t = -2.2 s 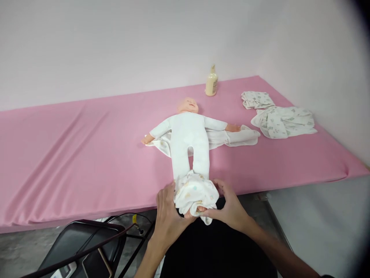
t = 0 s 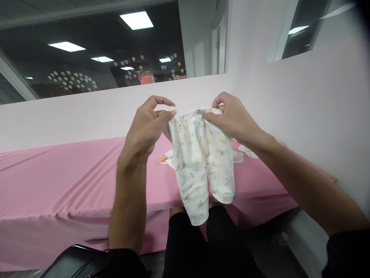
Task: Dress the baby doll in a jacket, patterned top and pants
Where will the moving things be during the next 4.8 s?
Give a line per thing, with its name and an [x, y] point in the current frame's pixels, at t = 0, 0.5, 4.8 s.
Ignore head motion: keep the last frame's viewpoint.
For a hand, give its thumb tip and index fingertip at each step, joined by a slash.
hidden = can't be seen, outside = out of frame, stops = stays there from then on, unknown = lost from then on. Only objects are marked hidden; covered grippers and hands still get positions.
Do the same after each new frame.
baby doll with white cloth body: [171, 155] [171, 155] [203, 147]
white baby pants with colorful print: [201, 158] [197, 179] [132, 166]
cream baby top with yellow print: [237, 157] [237, 157] [181, 160]
left hand: [177, 114]/[175, 108] [198, 130]/[200, 123] [175, 156]/[164, 155]
right hand: [205, 115]/[212, 111] [197, 136]/[198, 123] [210, 137]/[203, 140]

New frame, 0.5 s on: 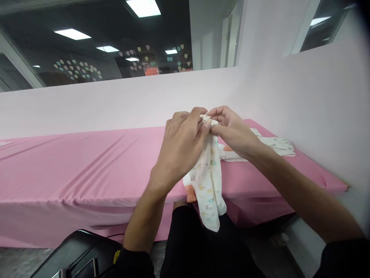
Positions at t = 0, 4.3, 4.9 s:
baby doll with white cloth body: [188, 179] [208, 143] hidden
white baby pants with colorful print: [208, 176] [136, 159] [136, 159]
cream baby top with yellow print: [230, 156] [184, 157] [179, 147]
left hand: [211, 123]/[213, 116] [179, 151]/[168, 149] [170, 140]/[168, 144]
right hand: [208, 130]/[209, 117] [217, 133]/[209, 137] unknown

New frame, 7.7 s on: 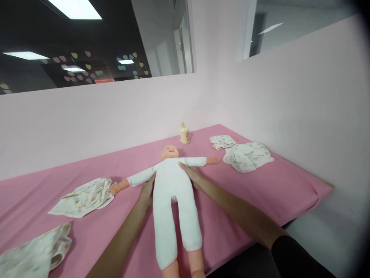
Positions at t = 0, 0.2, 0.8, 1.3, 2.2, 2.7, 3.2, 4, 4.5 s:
baby doll with white cloth body: [172, 181] [171, 177] [166, 176] [165, 196] stops
white baby jacket with gray-green print: [248, 156] [248, 156] [248, 156] [248, 152] [213, 237] [232, 180] [261, 199] [219, 192] [218, 227]
left hand: [158, 170]/[166, 176] [158, 172]/[161, 174] [157, 171]/[163, 175] [155, 174]/[159, 178] [195, 138]/[206, 147] [186, 144]/[179, 131] [256, 172]/[259, 163] [198, 167]/[200, 171] [191, 172]/[199, 180]
right hand: [181, 164]/[179, 164] [179, 163]/[180, 166] [198, 169]/[202, 178] [244, 159]/[244, 161] [221, 187]/[224, 159] [274, 120]/[262, 121] [200, 192]/[196, 182] [227, 142]/[222, 147] [218, 192]/[210, 187]

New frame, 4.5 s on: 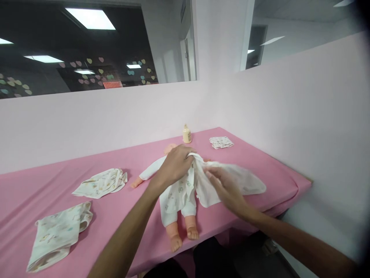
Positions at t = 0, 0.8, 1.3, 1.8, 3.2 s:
white baby jacket with gray-green print: [205, 184] [212, 190] [189, 187] [157, 193] [139, 225]
left hand: [190, 157]/[196, 163] [199, 165]/[205, 168] [179, 161]/[185, 158] [137, 165]/[145, 160] [67, 201]/[68, 197]
right hand: [209, 172]/[204, 170] [198, 174]/[188, 172] [207, 159]/[210, 141] [188, 179]/[183, 183] unknown

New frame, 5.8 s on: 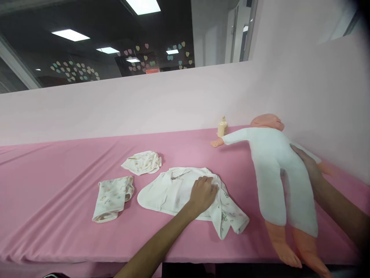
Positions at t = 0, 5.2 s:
white baby jacket with gray-green print: [188, 193] [187, 178]
left hand: [213, 184]/[213, 182] [181, 171]/[181, 171]

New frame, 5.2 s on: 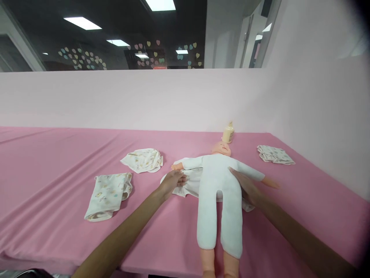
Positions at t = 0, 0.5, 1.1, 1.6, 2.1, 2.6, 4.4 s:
baby doll with white cloth body: hidden [219, 178] [222, 173] [222, 175] [218, 176] [218, 176] [209, 171]
white baby jacket with gray-green print: [191, 182] [187, 183] [182, 181] [191, 178] [193, 175] [196, 168] [243, 182]
left hand: [184, 173]/[184, 173] [177, 164]/[174, 167] [169, 156]/[165, 160] [193, 159]/[194, 163] [185, 167]/[189, 163] [233, 163]/[237, 158] [239, 165]/[237, 161]

